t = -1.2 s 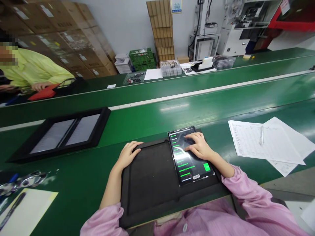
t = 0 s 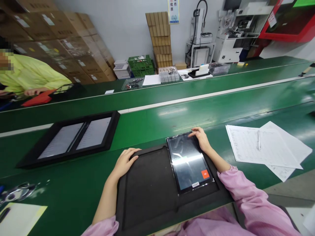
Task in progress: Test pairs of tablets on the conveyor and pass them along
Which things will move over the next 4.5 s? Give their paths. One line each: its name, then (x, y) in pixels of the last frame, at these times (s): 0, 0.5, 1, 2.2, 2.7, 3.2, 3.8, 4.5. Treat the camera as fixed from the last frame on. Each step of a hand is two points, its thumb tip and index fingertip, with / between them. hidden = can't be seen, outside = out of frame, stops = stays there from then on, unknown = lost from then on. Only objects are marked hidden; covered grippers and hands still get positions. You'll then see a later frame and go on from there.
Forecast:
black foam tray with one tablet: (167, 182) (168, 183) (172, 177) (176, 178) (164, 165) (177, 177) (168, 176) (172, 178)
left hand: (137, 155)/(140, 151) (149, 158)/(150, 145) (166, 156)/(167, 149) (169, 161)/(172, 151) (164, 150)/(168, 142) (161, 148)/(166, 143) (159, 153)/(164, 143) (165, 157)/(163, 143)
right hand: (195, 131)/(187, 138) (190, 127)/(185, 129) (180, 126)/(185, 133) (199, 144)/(199, 146) unknown

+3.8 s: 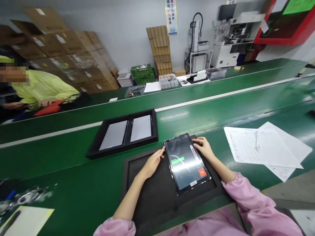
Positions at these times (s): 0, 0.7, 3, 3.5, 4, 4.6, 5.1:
black foam tray with one tablet: (168, 178) (172, 179) (164, 153) (167, 120) stops
black foam tray with two tablets: (126, 133) (126, 133) hidden (172, 153) (174, 173) stops
left hand: (159, 156)/(164, 146) (166, 160)/(163, 146) (168, 158)/(164, 149) (115, 157)/(132, 153) (136, 173)/(127, 163) (145, 184)/(127, 169) (140, 192)/(137, 179)

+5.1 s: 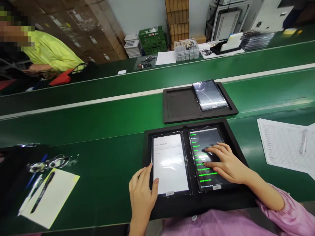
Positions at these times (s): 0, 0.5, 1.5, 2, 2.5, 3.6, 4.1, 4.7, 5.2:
left hand: (155, 177)/(152, 163) (166, 180)/(161, 161) (157, 174)/(151, 163) (154, 180)/(154, 164) (158, 181)/(161, 170) (167, 167)/(156, 160) (180, 142)/(178, 138) (180, 142)/(179, 141) (161, 140)/(170, 141)

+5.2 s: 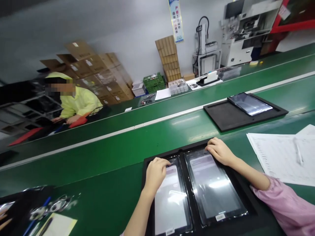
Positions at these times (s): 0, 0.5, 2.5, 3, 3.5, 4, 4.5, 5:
left hand: (160, 167)/(170, 166) (162, 157)/(172, 155) unknown
right hand: (208, 146)/(206, 152) (208, 148)/(208, 154) (202, 141)/(212, 145) (201, 148)/(212, 145) (200, 149)/(208, 144) (210, 160)/(210, 146) (217, 164)/(213, 167) (219, 169)/(219, 178)

